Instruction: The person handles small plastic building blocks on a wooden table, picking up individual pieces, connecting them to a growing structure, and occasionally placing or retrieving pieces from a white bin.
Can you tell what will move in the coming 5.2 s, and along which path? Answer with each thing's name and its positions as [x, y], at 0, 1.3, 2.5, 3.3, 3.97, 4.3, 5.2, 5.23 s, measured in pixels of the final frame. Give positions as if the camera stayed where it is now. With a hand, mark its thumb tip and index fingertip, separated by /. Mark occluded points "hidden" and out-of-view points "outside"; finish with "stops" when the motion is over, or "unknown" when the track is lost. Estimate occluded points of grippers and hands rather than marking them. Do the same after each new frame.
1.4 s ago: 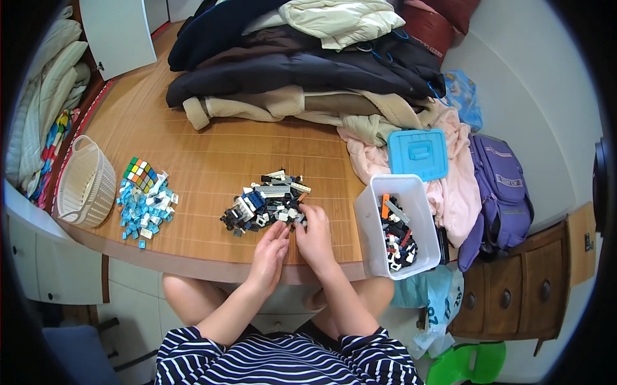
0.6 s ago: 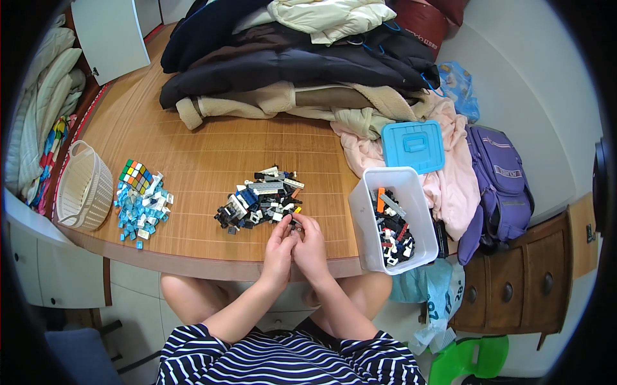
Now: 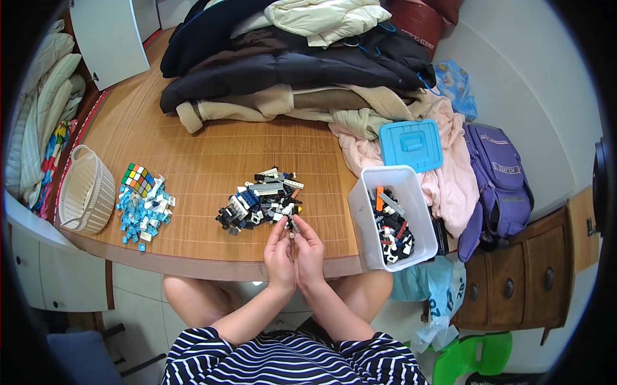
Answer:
handful of small gray and white blocks: [291, 227] [404, 236] hidden hidden hidden hidden hidden hidden
handful of yellow and black blocks: [296, 209] [296, 209] [291, 216] [293, 221] [298, 226] [303, 221] [415, 232] [415, 231]
left hand: [283, 238]/[281, 217] [395, 240]/[403, 213] [277, 235]/[275, 219] [285, 232]/[282, 214] [288, 230]/[290, 212] [286, 228]/[288, 209] [403, 236]/[404, 212] [403, 237]/[404, 213]
right hand: [292, 231]/[291, 216] [402, 244]/[413, 215] [289, 222]/[291, 207] [287, 229]/[288, 212] [298, 223]/[297, 208] [309, 217]/[302, 206] [437, 235]/[423, 214] [438, 236]/[424, 215]

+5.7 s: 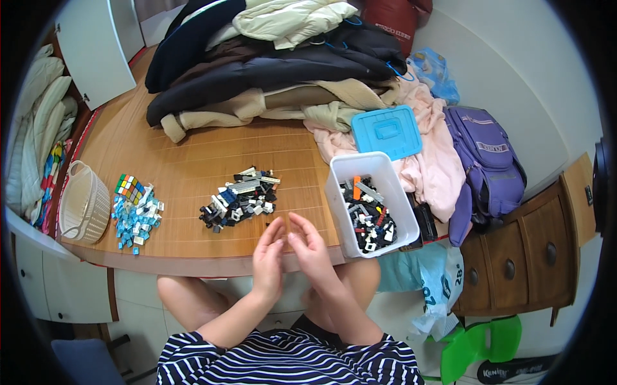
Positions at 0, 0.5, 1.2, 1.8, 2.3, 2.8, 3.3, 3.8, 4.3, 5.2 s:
few tiny white blocks: [274, 228] [269, 229] [268, 228] [372, 206] hidden hidden hidden hidden hidden hidden
handful of white and black blocks: hidden [267, 207] [267, 207] [267, 207] [267, 207] [267, 207] [263, 211] [264, 220] [256, 220] [381, 218]
left hand: [276, 242]/[274, 221] [264, 237]/[261, 221] [263, 236]/[259, 217] [358, 222]/[362, 187] [366, 223]/[374, 198] [258, 237]/[254, 216] [258, 233]/[258, 217] [258, 234]/[257, 218] [256, 234]/[254, 216] [374, 224]/[372, 198]
right hand: [286, 235]/[287, 215] [276, 232]/[271, 216] [267, 233]/[264, 219] [365, 214]/[370, 194] [377, 227]/[381, 203] [275, 228]/[277, 209] [268, 219]/[266, 205] [261, 226]/[264, 214] [255, 226]/[255, 216] [381, 226]/[390, 199]

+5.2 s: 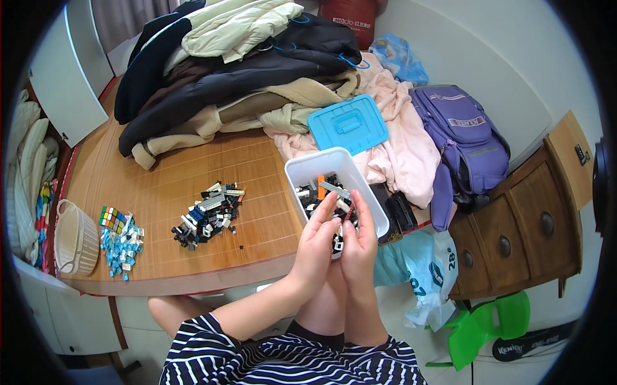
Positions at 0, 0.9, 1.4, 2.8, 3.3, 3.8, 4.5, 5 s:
handful of cream and black blocks: hidden [233, 224] [232, 232] [296, 207] [338, 217] hidden hidden hidden
left hand: [333, 222]/[332, 196] [219, 247]/[219, 234] [221, 244]/[222, 231] [293, 232]/[283, 197] [328, 227]/[330, 199] [319, 230]/[322, 200] [222, 257]/[223, 240] [218, 244]/[217, 232]
right hand: [344, 223]/[350, 194] [237, 226]/[233, 208] [236, 235]/[231, 225] [301, 223]/[302, 195] [342, 225]/[346, 195] [329, 227]/[334, 197] [235, 243]/[231, 231] [231, 228]/[228, 213]

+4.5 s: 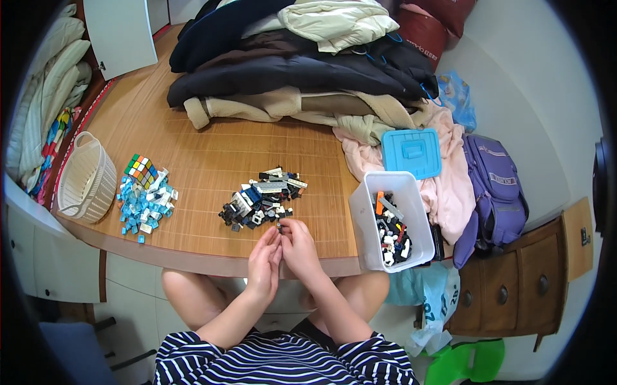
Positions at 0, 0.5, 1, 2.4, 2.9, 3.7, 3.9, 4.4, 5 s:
handful of mixed small blocks: [281, 212] [278, 212] [277, 213] [287, 214] [403, 220] hidden hidden hidden hidden
left hand: [268, 246]/[270, 229] [268, 233]/[264, 218] [271, 222]/[266, 209] [280, 228]/[280, 206] [391, 231]/[399, 207] [345, 231]/[352, 206] [284, 235]/[290, 217] [277, 239]/[281, 229] [271, 234]/[275, 227]
right hand: [283, 235]/[282, 222] [282, 218]/[282, 202] [277, 220]/[277, 206] [284, 222]/[283, 207] [396, 231]/[405, 209] [352, 234]/[360, 209] [302, 231]/[303, 212] [292, 194]/[299, 172] [285, 182]/[286, 170]

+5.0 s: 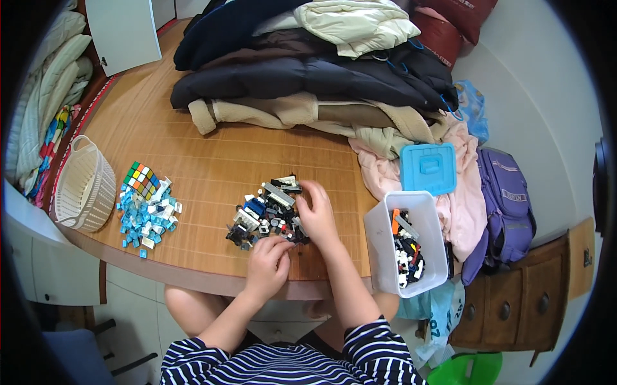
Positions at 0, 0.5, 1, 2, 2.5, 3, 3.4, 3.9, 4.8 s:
pile of black, white and gray blocks: [269, 213] [262, 218] [266, 226] stops
handful of black blocks: hidden hidden [298, 261] [303, 266] [306, 266] [315, 269] [418, 256] hidden hidden
left hand: [281, 254]/[285, 247] [280, 254]/[283, 247] [270, 266]/[274, 257] [303, 274]/[294, 253] [304, 277]/[296, 253] [313, 286]/[306, 257] [409, 279]/[409, 241] [414, 277]/[419, 245] [286, 271]/[280, 251]
right hand: [296, 198]/[297, 185] [280, 197]/[270, 193] [304, 231]/[303, 217] [301, 267]/[303, 252] [305, 268]/[305, 256] [315, 272]/[315, 260] [413, 262]/[417, 245] [419, 272]/[425, 250] [307, 257]/[311, 244]

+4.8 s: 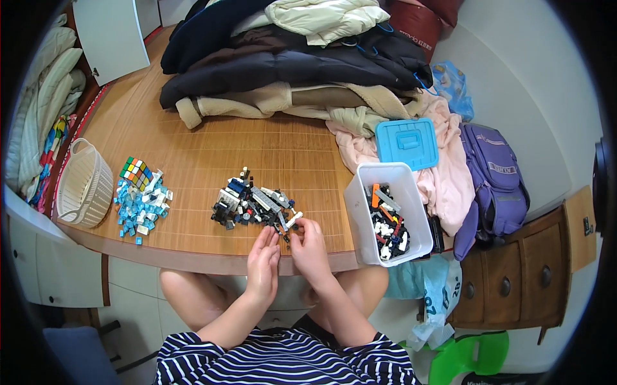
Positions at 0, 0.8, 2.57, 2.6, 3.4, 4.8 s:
handful of gray and black blocks: [285, 229] [282, 226] [399, 229] [399, 229] hidden hidden
few small gray and brown blocks: hidden hidden [284, 238] [284, 238] [284, 238] [275, 227]
left hand: [270, 246]/[265, 229] [274, 243]/[269, 224] [387, 241]/[394, 214] [386, 242]/[391, 214] [258, 250]/[256, 230] [270, 238]/[264, 221]
right hand: [291, 234]/[294, 221] [282, 232]/[285, 220] [401, 234]/[402, 221] [399, 235]/[400, 221] [287, 245]/[288, 228] [280, 235]/[278, 217]

